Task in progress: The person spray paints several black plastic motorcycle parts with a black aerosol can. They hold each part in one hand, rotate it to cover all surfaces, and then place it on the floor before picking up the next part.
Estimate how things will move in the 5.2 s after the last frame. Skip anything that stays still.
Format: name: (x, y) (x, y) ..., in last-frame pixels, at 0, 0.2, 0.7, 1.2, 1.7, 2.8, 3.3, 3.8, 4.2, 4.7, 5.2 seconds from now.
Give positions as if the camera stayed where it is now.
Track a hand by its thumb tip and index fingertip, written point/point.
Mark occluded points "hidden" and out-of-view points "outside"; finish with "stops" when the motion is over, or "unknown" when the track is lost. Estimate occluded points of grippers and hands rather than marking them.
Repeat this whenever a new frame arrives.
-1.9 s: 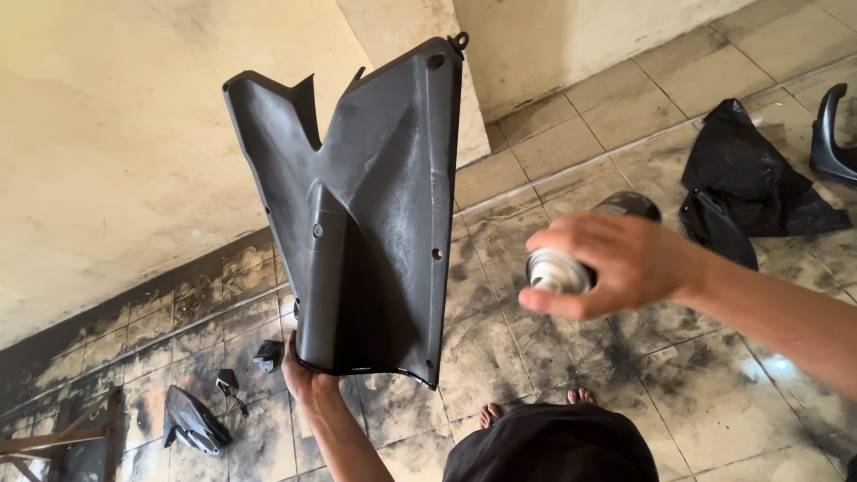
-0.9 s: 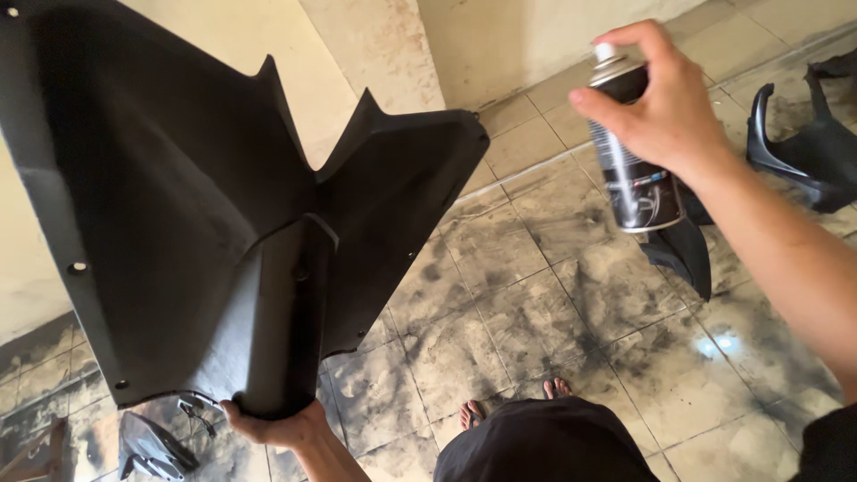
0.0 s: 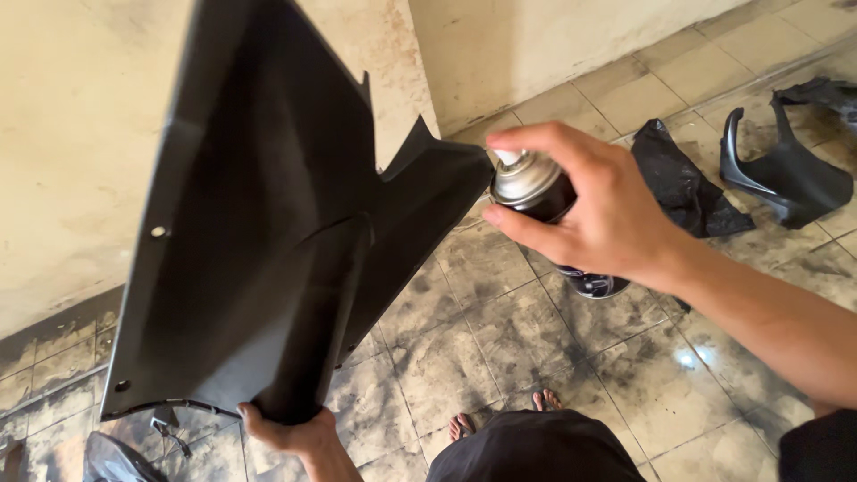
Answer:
black aerosol spray can: (560, 221) (578, 149) (534, 166) (519, 161) (466, 308) (419, 324) (437, 192) (384, 289) (478, 283) (461, 382) (444, 362)
black V-notched plastic panel: (295, 234) (302, 241) (300, 243) (264, 241) (245, 244) (294, 246) (303, 248) (364, 261) (376, 295) (392, 352) (379, 322)
left hand: (245, 406)/(264, 372) (246, 408)/(259, 380) (281, 405)/(245, 418) (203, 406)/(232, 397) (225, 371)/(225, 348) (262, 350)/(270, 327) (272, 340)/(282, 322) (302, 304)/(318, 287) (328, 347)/(346, 335) (360, 389)/(378, 381) (360, 354)/(371, 343)
right hand: (501, 194)/(516, 131) (506, 124)/(531, 70) (471, 136)/(483, 83) (464, 132)/(479, 86) (437, 352)/(432, 344) (388, 342)/(378, 345) (421, 193)/(423, 178) (375, 301)/(370, 285) (469, 270)/(481, 254) (453, 387)/(458, 361) (437, 371)/(443, 347)

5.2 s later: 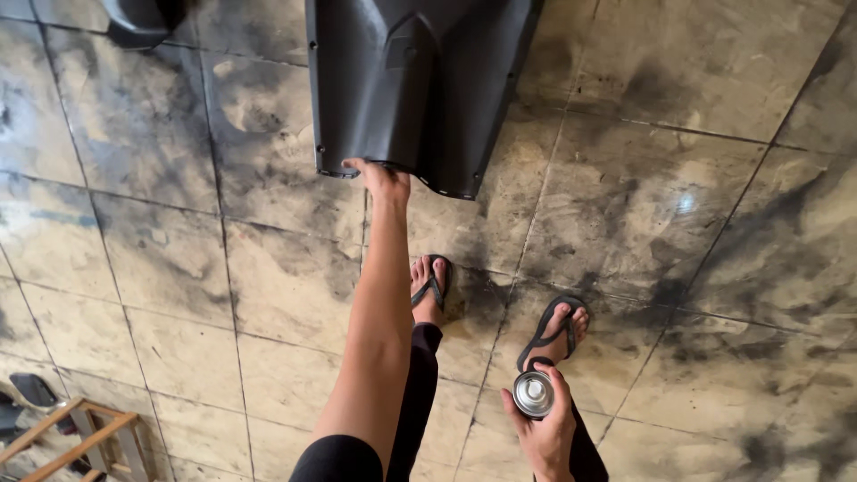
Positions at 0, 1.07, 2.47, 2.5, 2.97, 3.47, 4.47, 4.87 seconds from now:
black aerosol spray can: (534, 395) outside outside outside outside outside hidden outside
left hand: (322, 144)/(367, 113) outside outside outside outside outside unknown
right hand: (497, 380)/(557, 350) outside outside outside outside outside unknown

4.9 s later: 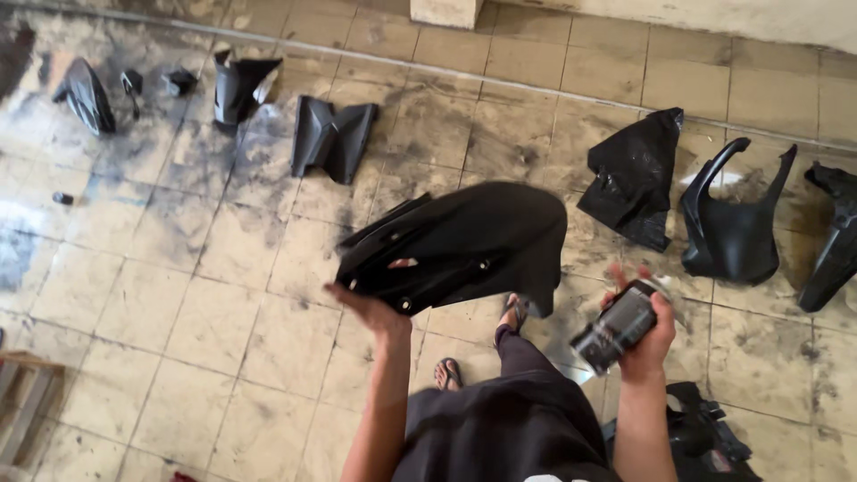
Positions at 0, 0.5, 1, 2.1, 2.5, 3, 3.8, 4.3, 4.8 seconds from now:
black aerosol spray can: (619, 325) (617, 270) (648, 203) (542, 157) (394, 187) (266, 181) (302, 65) (344, 15) (372, 17)
long black slotted side fairing: (458, 249) (499, 178) (496, 160) (441, 126) (350, 184) (183, 268) (212, 235) (215, 229) (212, 239)
left hand: (328, 286)/(369, 252) (326, 280)/(361, 229) (376, 192)/(396, 163) (330, 117)/(357, 106) (237, 267)/(261, 242) (91, 429)/(101, 372) (89, 421)/(92, 366) (36, 434)/(12, 358) (23, 427)/outside
right hand: (657, 295)/(640, 268) (653, 240)/(626, 205) (670, 160)/(684, 146) (521, 140)/(545, 95) (377, 209)/(373, 162) (242, 188)/(226, 145) (269, 56)/(263, 5) outside (340, 0)/outside

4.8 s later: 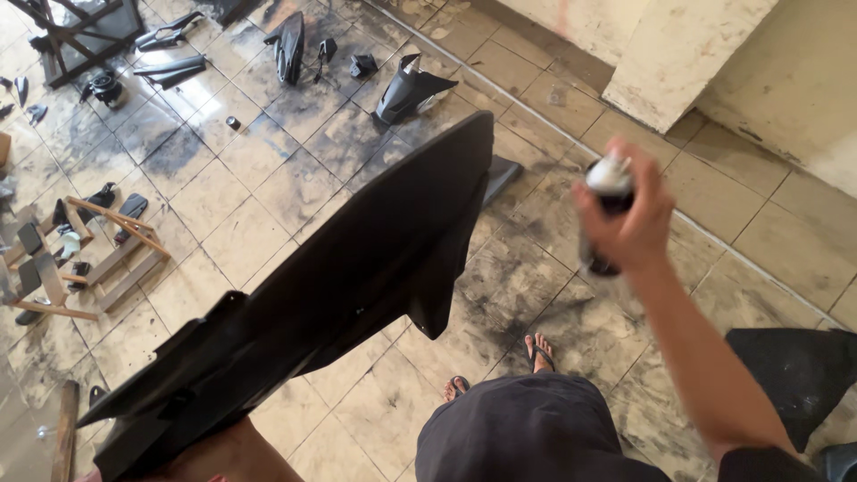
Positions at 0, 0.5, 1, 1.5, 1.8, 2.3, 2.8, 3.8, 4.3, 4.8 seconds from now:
black aerosol spray can: (604, 218) (607, 231) (536, 241) (520, 245) (515, 270) (539, 211) (497, 234) (514, 300) (571, 293) (583, 325)
long black slotted side fairing: (328, 288) (356, 294) (415, 232) (399, 219) (409, 235) (377, 231) (354, 256) (359, 267) (355, 257) (433, 237)
left hand: (107, 474)/(116, 388) (138, 437)/(152, 366) (259, 338)/(280, 311) (293, 317)/(323, 287) (317, 293)/(334, 264) (326, 252)/(337, 241) (289, 193)/(306, 208) (308, 243)/(336, 249) (276, 308)/(306, 280) (255, 316)/(292, 288)
right hand: (577, 181)/(616, 146) (574, 203)/(598, 141) (502, 222)/(528, 173) (482, 215)/(501, 172) (473, 249)/(490, 168) (482, 180)/(493, 122) (463, 244)/(450, 194) (482, 301)/(493, 248) (530, 274)/(537, 228) (605, 278)/(564, 266)

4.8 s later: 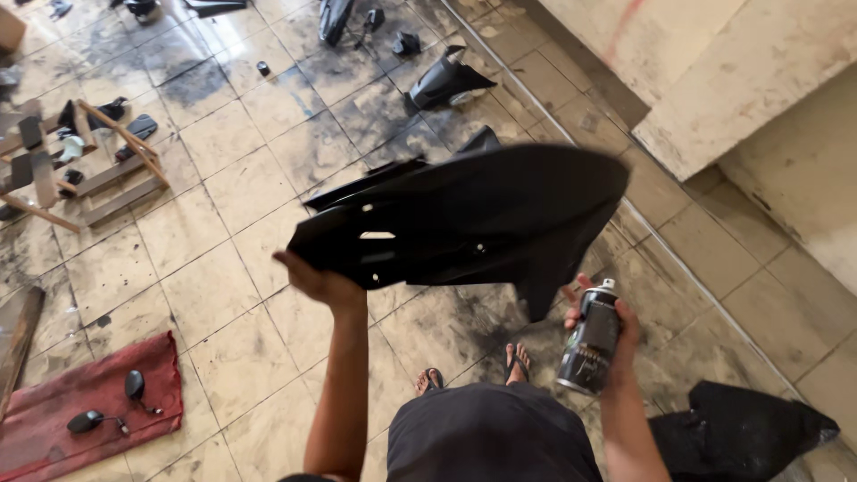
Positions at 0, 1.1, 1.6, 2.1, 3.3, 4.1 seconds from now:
black aerosol spray can: (589, 339) (538, 305) (523, 352) (541, 340) (634, 348) (684, 276)
long black slotted side fairing: (469, 221) (425, 178) (436, 167) (458, 185) (406, 156) (380, 143)
left hand: (281, 256)/(321, 238) (288, 275)/(322, 254) (325, 260)/(351, 242) (335, 276)/(360, 242) (159, 207)/(211, 165) (158, 250)/(198, 194)
right hand: (623, 299)/(582, 279) (504, 302)/(534, 271) (488, 359)/(512, 329) (506, 345)/(533, 309) (567, 368)/(572, 356) (615, 287)/(650, 268)

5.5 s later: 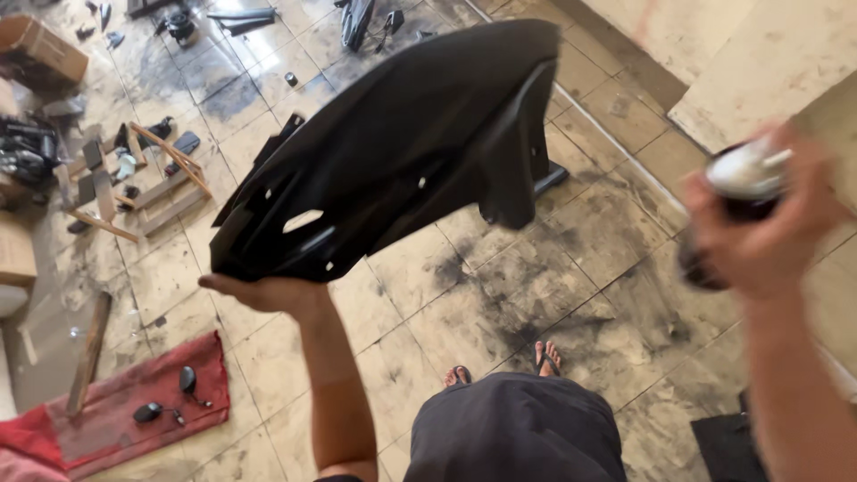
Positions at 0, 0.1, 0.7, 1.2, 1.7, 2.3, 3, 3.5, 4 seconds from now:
black aerosol spray can: (730, 212) (636, 241) (615, 252) (594, 249) (513, 309) (586, 290) (604, 292) (599, 274) (566, 271)
long black slotted side fairing: (395, 147) (383, 145) (418, 130) (441, 116) (481, 142) (450, 141) (472, 166) (471, 179) (479, 194)
left hand: (205, 285)/(234, 226) (232, 282)/(262, 216) (275, 247)/(303, 188) (344, 134)/(368, 129) (344, 149)/(341, 137) (336, 199)/(364, 190) (339, 166)/(370, 167) (367, 171)/(393, 172) (393, 157)/(412, 173)
right hand: (706, 187)/(770, 151) (593, 229)/(646, 203) (584, 217)/(626, 190) (554, 230)/(564, 185) (480, 321)/(494, 285) (548, 264)/(578, 220) (550, 252)/(577, 199) (549, 240)/(580, 193) (530, 245)/(570, 214)

